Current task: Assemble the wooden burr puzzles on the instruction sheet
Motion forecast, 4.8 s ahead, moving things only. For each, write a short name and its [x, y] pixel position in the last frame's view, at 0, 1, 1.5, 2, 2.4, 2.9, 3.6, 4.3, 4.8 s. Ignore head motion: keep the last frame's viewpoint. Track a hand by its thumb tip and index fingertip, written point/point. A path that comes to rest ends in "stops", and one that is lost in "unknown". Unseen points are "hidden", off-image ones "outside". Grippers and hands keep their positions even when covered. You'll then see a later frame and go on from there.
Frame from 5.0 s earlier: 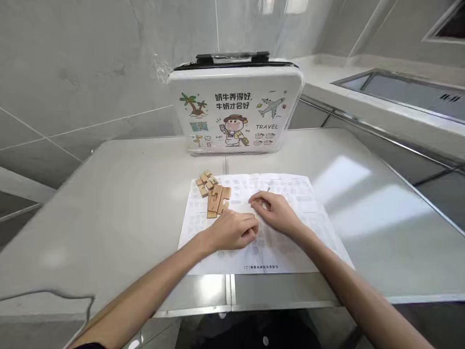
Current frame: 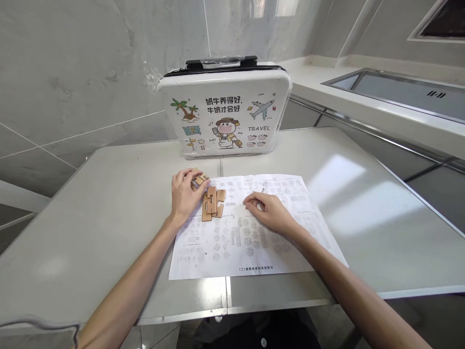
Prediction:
light notched wooden block: [203, 178] [251, 219] [254, 211] [260, 190] [257, 195] [251, 189] [252, 187] [252, 190] [241, 199]
light notched wooden block: hidden [234, 219] [247, 220] [239, 206] [227, 195] [233, 199] [242, 217] [239, 200] [244, 206]
light notched wooden block: [198, 181] [243, 219] stops
left hand: [207, 181]/[203, 174] [245, 241]/[243, 208] [261, 240]/[252, 203] [255, 218]/[239, 192] [240, 199]/[222, 182] [248, 210]/[232, 187] [260, 234]/[248, 205] [245, 211]/[246, 188] [252, 215]/[248, 188]
right hand: [248, 205]/[244, 206] [250, 202]/[249, 204] [254, 215]/[248, 211] [260, 183]/[256, 184] [257, 184]/[252, 188] [261, 186]/[263, 194] [263, 184]/[264, 192] [262, 187]/[262, 194] [247, 200]/[254, 201]

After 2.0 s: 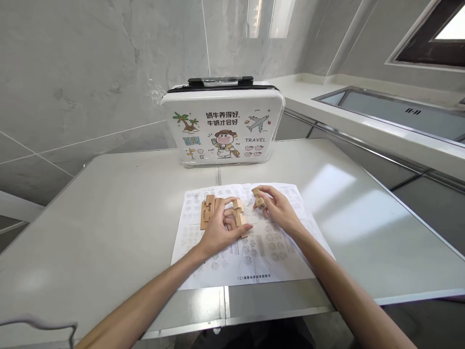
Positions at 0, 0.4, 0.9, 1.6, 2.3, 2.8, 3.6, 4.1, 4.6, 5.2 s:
light notched wooden block: [258, 199] [255, 204] [250, 198] [250, 196] [251, 199] [240, 208] [241, 209] [241, 208] [236, 203] [233, 201]
light notched wooden block: [238, 214] [227, 204] [233, 208] [241, 226] [238, 209] [243, 215] [244, 217] [245, 215] [239, 211] [236, 208]
light notched wooden block: [247, 227] [247, 227] [247, 227] [247, 227] [247, 227] [247, 227] [247, 227] [247, 227] [247, 227] [254, 211]
left hand: [253, 226]/[238, 201] [239, 208]/[222, 191] [246, 218]/[231, 196] [258, 243]/[247, 214] [244, 219]/[245, 197] [251, 224]/[247, 197] [252, 227]/[248, 196] [252, 227]/[249, 200] [249, 222]/[237, 195] [246, 216]/[234, 193]
right hand: [258, 192]/[254, 193] [256, 193]/[251, 197] [259, 195]/[261, 203] [261, 193]/[262, 200] [260, 196]/[261, 203] [246, 209]/[252, 210] [248, 206]/[255, 214] [247, 205]/[253, 213] [254, 193]/[255, 205] [246, 218]/[247, 215]

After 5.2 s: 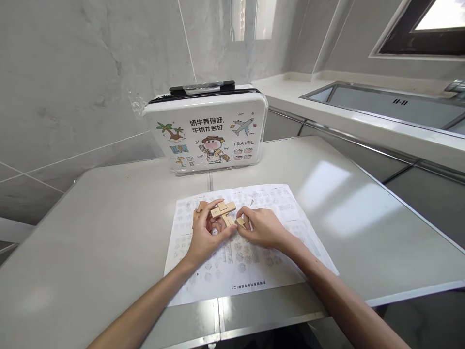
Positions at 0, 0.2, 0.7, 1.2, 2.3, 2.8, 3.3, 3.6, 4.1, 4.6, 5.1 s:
light notched wooden block: [223, 209] [223, 209] [222, 212] [226, 212] [232, 206] [269, 181] [275, 183] stops
light notched wooden block: [227, 217] [226, 216] [228, 219] [231, 219] [234, 206] [269, 182] [274, 183] stops
light notched wooden block: [240, 222] [240, 219] [233, 211] [233, 212] [238, 205] [269, 179] [275, 181] [278, 183] [276, 182] stops
left hand: [236, 225]/[224, 202] [235, 224]/[223, 202] [237, 227]/[225, 203] [239, 231]/[228, 204] [237, 228]/[224, 196] [207, 199]/[208, 194] [204, 199]/[216, 197] [205, 200]/[211, 198] [205, 226]/[200, 210] [201, 222]/[200, 214] [203, 230]/[192, 234]
right hand: [239, 226]/[240, 222] [238, 212]/[236, 209] [236, 216]/[231, 210] [239, 208]/[234, 205] [242, 200]/[243, 215] [268, 183]/[269, 189] unknown

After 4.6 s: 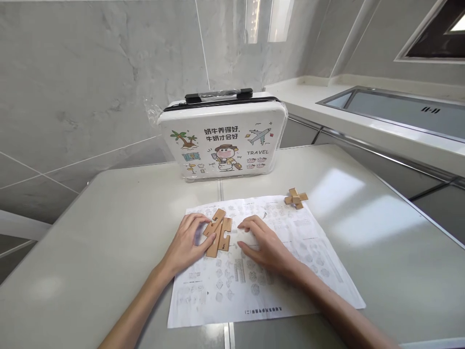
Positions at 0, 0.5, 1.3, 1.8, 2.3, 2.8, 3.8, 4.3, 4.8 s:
brown C-notched wooden slat: [225, 234] [225, 240] [237, 236] [234, 228] [233, 229] [231, 236] [230, 228] [229, 227] [238, 220]
brown slotted wooden slat: [214, 239] [212, 240] [216, 229] [218, 223] [220, 223] [224, 222] [234, 234] [232, 233] [238, 226]
left hand: [213, 233]/[212, 224] [216, 242]/[204, 246] [219, 230]/[219, 246] [223, 235]/[228, 219] [224, 239]/[229, 220] [218, 240]/[227, 220] [226, 249]/[234, 238] [226, 248]/[232, 239] [206, 224]/[203, 219]
right hand: [243, 241]/[238, 231] [226, 250]/[221, 225] [244, 227]/[244, 230] [243, 227]/[244, 231] [241, 230]/[245, 248] [235, 243]/[234, 256] [231, 244]/[236, 266] [232, 243]/[233, 260] [238, 235]/[236, 251]

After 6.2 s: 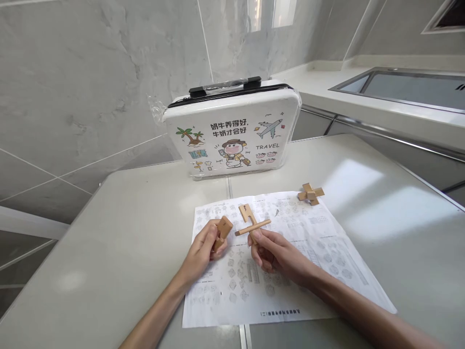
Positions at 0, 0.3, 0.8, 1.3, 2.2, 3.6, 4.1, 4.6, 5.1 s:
brown C-notched wooden slat: [249, 218] [244, 224] [240, 230] [241, 230] [245, 234] [281, 200] [290, 194] [292, 199] [292, 199]
brown slotted wooden slat: [253, 228] [253, 232] [252, 237] [252, 238] [255, 242] [290, 199] [295, 195] [291, 199] [291, 199]
brown side-notched wooden slat: [222, 231] [232, 243] [235, 251] [238, 250] [248, 247] [285, 201] [293, 197] [293, 201] [293, 201]
left hand: [218, 225]/[228, 233] [226, 234]/[238, 234] [228, 240]/[230, 237] [229, 245]/[230, 237] [235, 238]/[233, 258] [240, 234]/[243, 231] [241, 237]/[245, 235] [242, 238]/[246, 237] [242, 240]/[245, 240]
right hand: [252, 231]/[250, 249] [249, 239]/[253, 258] [247, 244]/[250, 264] [247, 247]/[247, 266] [251, 256]/[256, 277] [279, 203]/[280, 215] [289, 196]/[298, 206] [275, 206]/[283, 219] [264, 220]/[275, 230]

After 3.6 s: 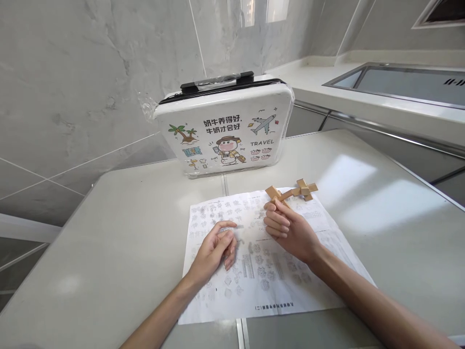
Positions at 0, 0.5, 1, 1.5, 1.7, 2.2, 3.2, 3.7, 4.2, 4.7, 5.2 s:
brown C-notched wooden slat: [276, 197] [284, 191] [286, 195] stops
left hand: [235, 232]/[238, 229] [236, 235]/[240, 233] [237, 235]/[241, 234] [237, 238]/[240, 238] [235, 238]/[237, 235] [220, 227]/[225, 227] [206, 217]/[213, 216] [206, 216]/[213, 215] [208, 216]/[214, 216] stops
right hand: [273, 200]/[275, 211] [283, 192]/[292, 202] [270, 203]/[278, 215] [259, 217]/[270, 227] [258, 218]/[268, 227] [257, 217]/[266, 226] [251, 221]/[256, 230] [281, 238]/[283, 245] [314, 205]/[320, 208] [299, 195]/[308, 195] [306, 194]/[312, 200]

